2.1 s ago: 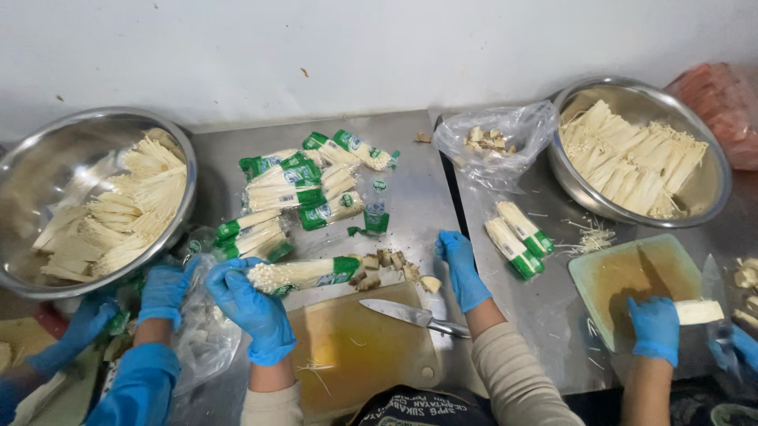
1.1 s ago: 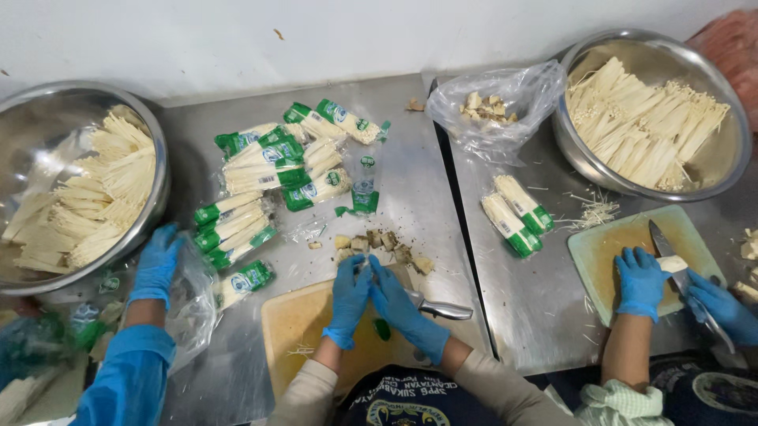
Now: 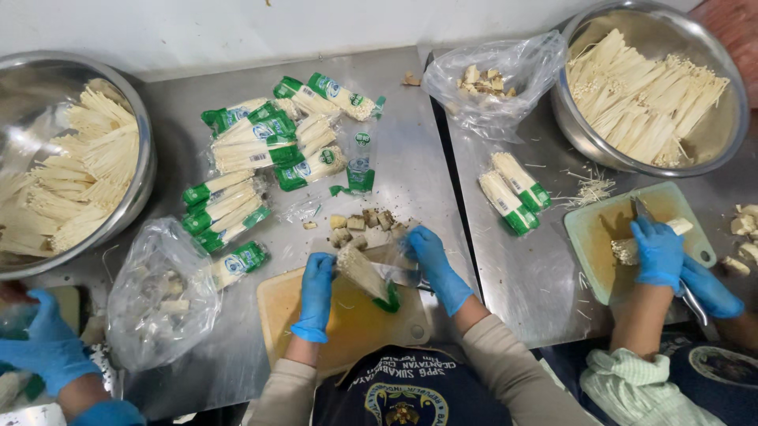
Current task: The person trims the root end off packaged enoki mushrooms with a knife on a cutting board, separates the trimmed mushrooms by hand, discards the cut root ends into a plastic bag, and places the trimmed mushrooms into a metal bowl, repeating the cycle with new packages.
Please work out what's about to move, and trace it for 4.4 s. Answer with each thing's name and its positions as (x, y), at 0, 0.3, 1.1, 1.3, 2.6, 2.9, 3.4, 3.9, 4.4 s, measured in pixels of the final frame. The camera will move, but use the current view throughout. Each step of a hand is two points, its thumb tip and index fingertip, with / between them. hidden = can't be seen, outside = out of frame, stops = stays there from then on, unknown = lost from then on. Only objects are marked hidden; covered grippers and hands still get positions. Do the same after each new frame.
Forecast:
enoki mushroom bunch: (362, 273) (367, 275) (377, 271) (380, 275) (397, 294) (409, 271) (435, 238) (453, 225) (428, 243)
green and clear plastic wrapper: (374, 284) (376, 287) (391, 294) (390, 296) (397, 312) (401, 288) (397, 267) (327, 214) (299, 217)
left hand: (331, 258)/(333, 257) (332, 263)/(338, 260) (346, 263)/(350, 260) (354, 263)/(361, 247) (375, 263)/(377, 263) (377, 285)/(366, 258) (376, 298)/(376, 282) (321, 236)/(295, 215) (391, 226)/(425, 229)
right hand: (405, 234)/(403, 233) (381, 263)/(383, 242) (374, 281)/(376, 259) (379, 284)/(376, 266) (389, 282)/(379, 268) (413, 258)/(402, 254) (452, 219)/(448, 201) (486, 205)/(485, 191) (413, 250)/(429, 221)

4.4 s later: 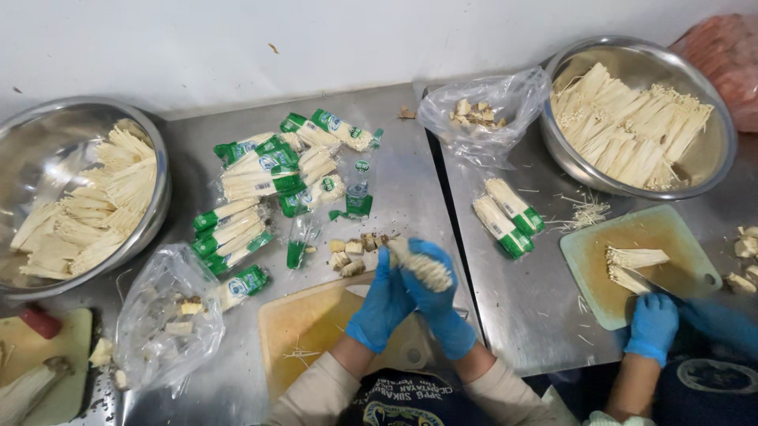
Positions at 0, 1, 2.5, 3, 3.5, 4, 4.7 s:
kitchen knife with steel handle: (409, 301) (394, 306) (412, 323) (409, 322) (401, 308) (411, 310) (416, 317)
enoki mushroom bunch: (420, 265) (247, 341) (367, 305) (367, 306) (367, 305) (363, 307) (513, 205)
left hand: (385, 249)/(419, 252) (222, 319)/(260, 292) (395, 308)/(383, 285) (395, 307)/(384, 285) (395, 307)/(385, 283) (374, 315)/(366, 288) (535, 229)/(521, 209)
right hand: (405, 272)/(419, 243) (417, 332)/(410, 314) (417, 341)/(417, 325) (412, 344)/(416, 331) (405, 323)/(404, 311) (414, 327)/(415, 321) (548, 311)/(556, 304)

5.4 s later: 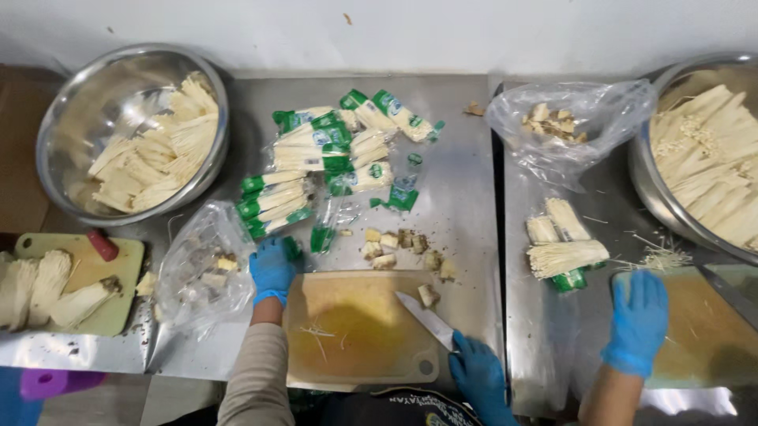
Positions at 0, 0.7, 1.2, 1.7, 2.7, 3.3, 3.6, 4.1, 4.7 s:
enoki mushroom bunch: (280, 252) (312, 265) (332, 317) (350, 311) (371, 300) (292, 249) (313, 258) (374, 273) (371, 282)
green and clear plastic wrapper: (285, 250) (311, 267) (332, 315) (349, 310) (370, 301) (287, 251) (311, 261) (373, 276) (370, 281)
torn green wrapper strip: hidden hidden hidden hidden hidden (452, 277) (419, 250) hidden hidden
left hand: (294, 249)/(287, 231) (327, 281)/(308, 249) (328, 288)/(336, 287) (344, 285)/(347, 281) (361, 286)/(365, 278) (232, 230)/(240, 230) (270, 221)/(276, 222) (392, 238)/(384, 223) (382, 244)/(380, 241)
right hand: (454, 358)/(458, 335) (346, 308)/(353, 275) (347, 305)/(349, 287) (358, 301)/(362, 295) (379, 277)/(377, 286) (474, 279)/(469, 286) (440, 232)/(445, 219) (397, 237)/(375, 229) (397, 244)/(382, 240)

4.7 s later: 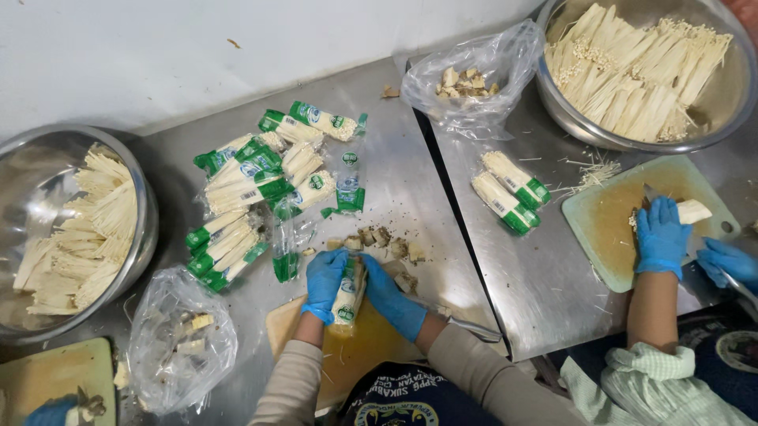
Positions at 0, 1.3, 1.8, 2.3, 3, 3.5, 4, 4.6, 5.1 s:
kitchen knife with steel handle: (450, 317) (450, 317) (450, 317) (450, 317) (450, 317) (450, 317) (450, 317) (450, 317) (441, 305)
enoki mushroom bunch: (349, 290) (412, 225) (384, 292) (370, 317) (339, 311) (312, 310) (317, 308) (330, 302) (354, 306)
green and clear plastic wrapper: (348, 290) (293, 257) (284, 215) stops
thin sprig of enoki strands: hidden hidden hidden hidden (381, 313) (373, 339) (354, 354) (347, 356) (347, 356)
left hand: (347, 251)/(345, 248) (265, 241)/(274, 237) (382, 311)/(360, 252) (381, 319)/(379, 286) (337, 303)/(343, 284) (313, 315)/(312, 278) (324, 313)/(322, 280) (333, 308)/(337, 276) (367, 307)/(368, 285)
right hand: (361, 246)/(345, 246) (455, 204)/(434, 202) (408, 271)/(387, 270) (385, 298)/(380, 287) (398, 299)/(393, 294) (386, 319)/(381, 312) (369, 337)/(368, 316) (400, 334)/(397, 313) (446, 310)/(447, 293)

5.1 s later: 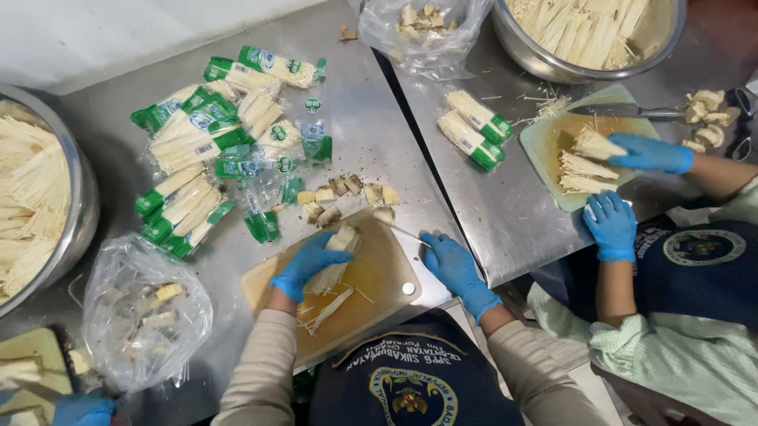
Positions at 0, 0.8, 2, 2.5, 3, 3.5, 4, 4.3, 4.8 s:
kitchen knife with steel handle: (420, 241) (393, 253) (399, 265) (389, 237) stops
enoki mushroom bunch: (333, 258) (348, 249) (352, 249) (326, 253) (328, 248) (434, 173) (486, 131) (476, 118) hidden
left hand: (347, 257)/(344, 237) (365, 252)/(346, 226) (365, 250)/(349, 227) (340, 254)/(326, 229) (340, 245)/(322, 225) (415, 180)/(389, 160) (336, 210)/(328, 203) (339, 203)/(334, 203) (324, 248)/(319, 251)
right hand: (424, 251)/(424, 235) (396, 274)/(395, 255) (404, 284)/(406, 268) (404, 255)/(392, 237) (349, 279)/(348, 231) (443, 163)/(437, 144) (484, 117)/(505, 111) (474, 121)/(504, 108) (405, 268)/(400, 241)

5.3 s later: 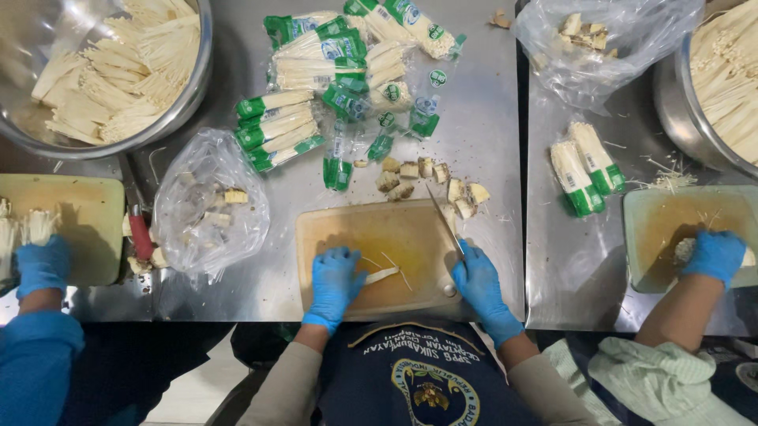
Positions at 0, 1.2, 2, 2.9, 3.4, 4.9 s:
kitchen knife with steel handle: (454, 237) (441, 246) (452, 243) (454, 241) (450, 230) hidden
thin sprig of enoki strands: (379, 276) (427, 228) (340, 245) (331, 263) stops
green and clear enoki package: (276, 125) (276, 125) (276, 125) (276, 125) (280, 122) (410, 264)
left hand: (364, 275)/(357, 258) (427, 232)/(420, 228) (348, 245)/(335, 236) (314, 192)/(313, 164) (297, 128)/(287, 104) (402, 222)/(407, 224)
right hand: (460, 261)/(458, 240) (449, 261)/(449, 252) (461, 261)/(463, 247) (457, 263)/(462, 244) (455, 255)/(465, 234) (415, 229)/(414, 219)

